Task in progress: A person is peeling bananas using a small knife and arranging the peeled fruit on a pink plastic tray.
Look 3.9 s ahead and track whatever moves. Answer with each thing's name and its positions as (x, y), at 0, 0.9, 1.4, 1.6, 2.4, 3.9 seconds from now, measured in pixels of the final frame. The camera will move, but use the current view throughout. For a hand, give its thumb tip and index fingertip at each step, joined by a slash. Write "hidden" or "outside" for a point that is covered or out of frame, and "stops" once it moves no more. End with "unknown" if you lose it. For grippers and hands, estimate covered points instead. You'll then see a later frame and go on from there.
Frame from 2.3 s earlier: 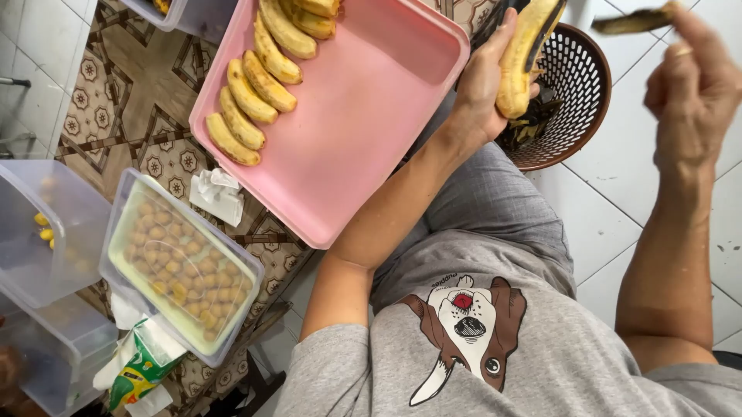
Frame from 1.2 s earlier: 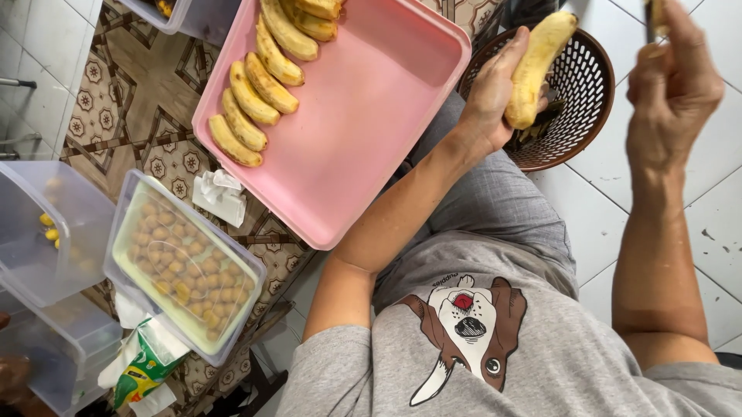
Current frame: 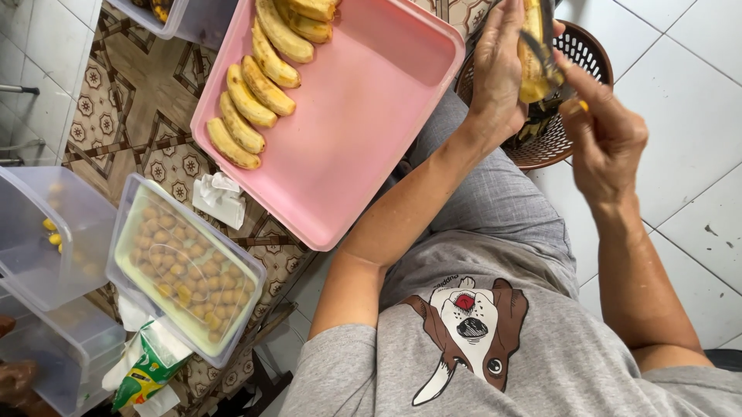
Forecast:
small knife with yellow handle: (552, 67) (703, 15) (581, 46) (570, 55) (551, 71) (596, 45)
pale peeled banana: (534, 49) (500, 99) (513, 97) (515, 96) (521, 111) (539, 79)
left hand: (513, 5)/outside (498, 59)/(541, 57) (514, 63)/(539, 61) (520, 60)/(542, 61) (533, 75)/(554, 71) (563, 87)/(560, 57)
right hand: (573, 104)/(568, 72) (719, 35)/outside (598, 78)/(596, 40) (591, 83)/(595, 38) (566, 90)/(563, 57) (609, 83)/(611, 37)

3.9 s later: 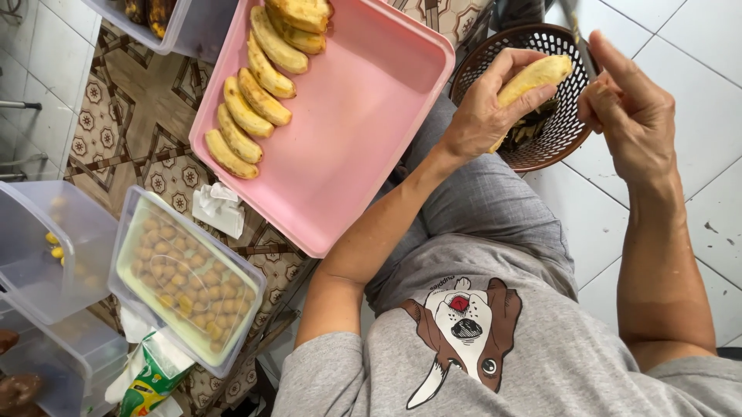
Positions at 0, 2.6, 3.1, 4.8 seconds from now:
small knife with yellow handle: (582, 49) hidden (578, 100) (594, 114)
pale peeled banana: (527, 83) (205, 146) (192, 150) (192, 150)
left hand: (551, 90)/(548, 61) (248, 144)/(230, 133) (303, 120)/(249, 71) (256, 58)/(226, 63)
right hand: (597, 86)/(596, 41) (560, 84)/(575, 90) (563, 97)/(562, 95) (574, 120)/(576, 118)

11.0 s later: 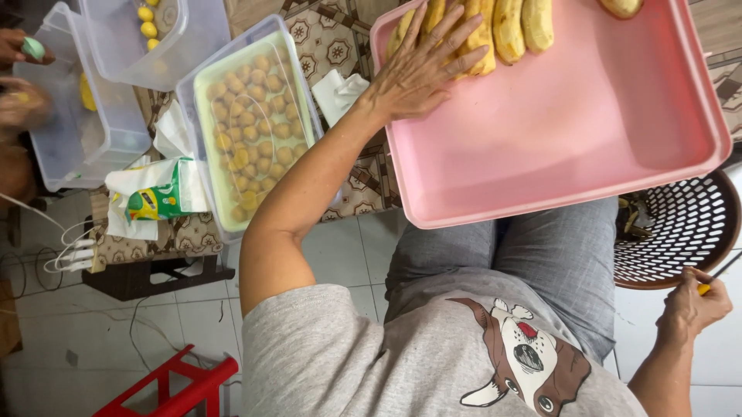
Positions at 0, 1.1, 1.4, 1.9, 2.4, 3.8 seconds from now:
small knife with yellow handle: (714, 276) (708, 285) (716, 279) (715, 272) (709, 278) (733, 269)
left hand: (448, 77)/(486, 47) (483, 68)/(485, 45) (480, 76)/(490, 30) (415, 99)/(417, 23) (414, 99)/(433, 44) (558, 16)/outside
right hand: (689, 265)/(689, 271) (684, 280)/(684, 281) (687, 280)/(685, 277) (687, 273)/(687, 268) (683, 275)/(683, 270) (695, 265)/(695, 269)

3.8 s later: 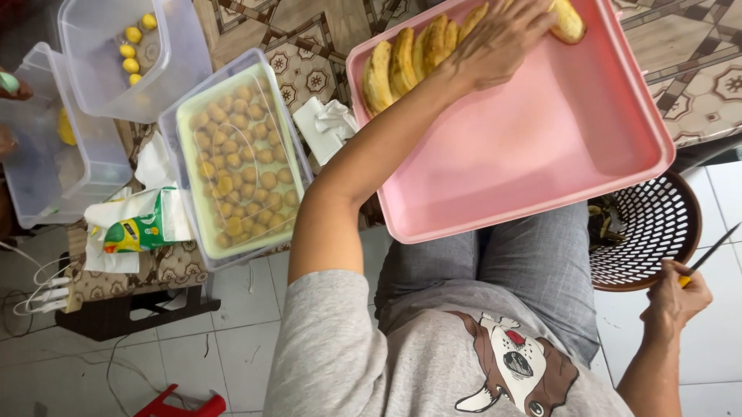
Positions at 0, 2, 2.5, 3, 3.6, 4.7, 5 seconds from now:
small knife with yellow handle: (700, 262) (705, 248) outside outside outside outside outside
curved peeled banana: (566, 21) (503, 37) stops
right hand: (666, 261)/(666, 265) (702, 259)/(707, 256) outside outside outside outside outside

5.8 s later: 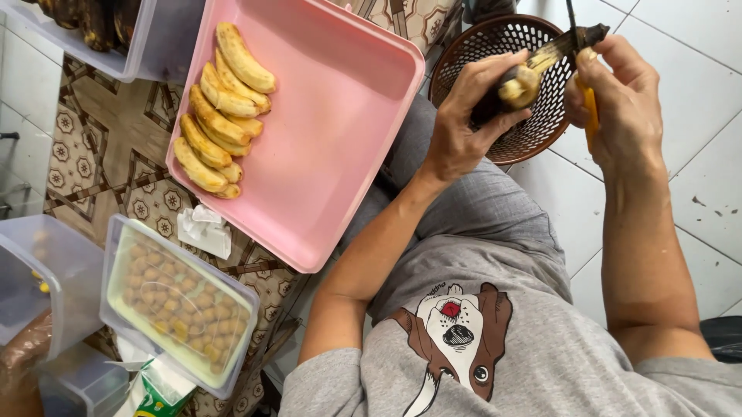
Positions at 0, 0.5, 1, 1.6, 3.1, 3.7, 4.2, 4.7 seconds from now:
small knife with yellow handle: (580, 60) (535, 91) (537, 98) (505, 115) (484, 133) (469, 117) (616, 23) (551, 57)
dark-skinned banana: (506, 95) (453, 70) (477, 68) (492, 64) (468, 74) (465, 77) (449, 101) (476, 79)
banana peel strip with stem: (574, 42) (519, 87) hidden hidden hidden hidden hidden hidden
left hand: (527, 114)/(515, 58) (450, 94)/(449, 33) (457, 38)/(491, 42) (469, 29)/(513, 50) (439, 48)/(480, 48) (436, 45)/(469, 44) (428, 74)/(465, 73) (449, 54)/(486, 56)
right hand: (581, 54)/(574, 52) (532, 80)/(536, 86) (531, 72)/(541, 51) (519, 126)/(525, 82) (497, 140)/(493, 97) (495, 134)/(483, 107) (619, 34)/(618, 1) (565, 79)/(563, 35)

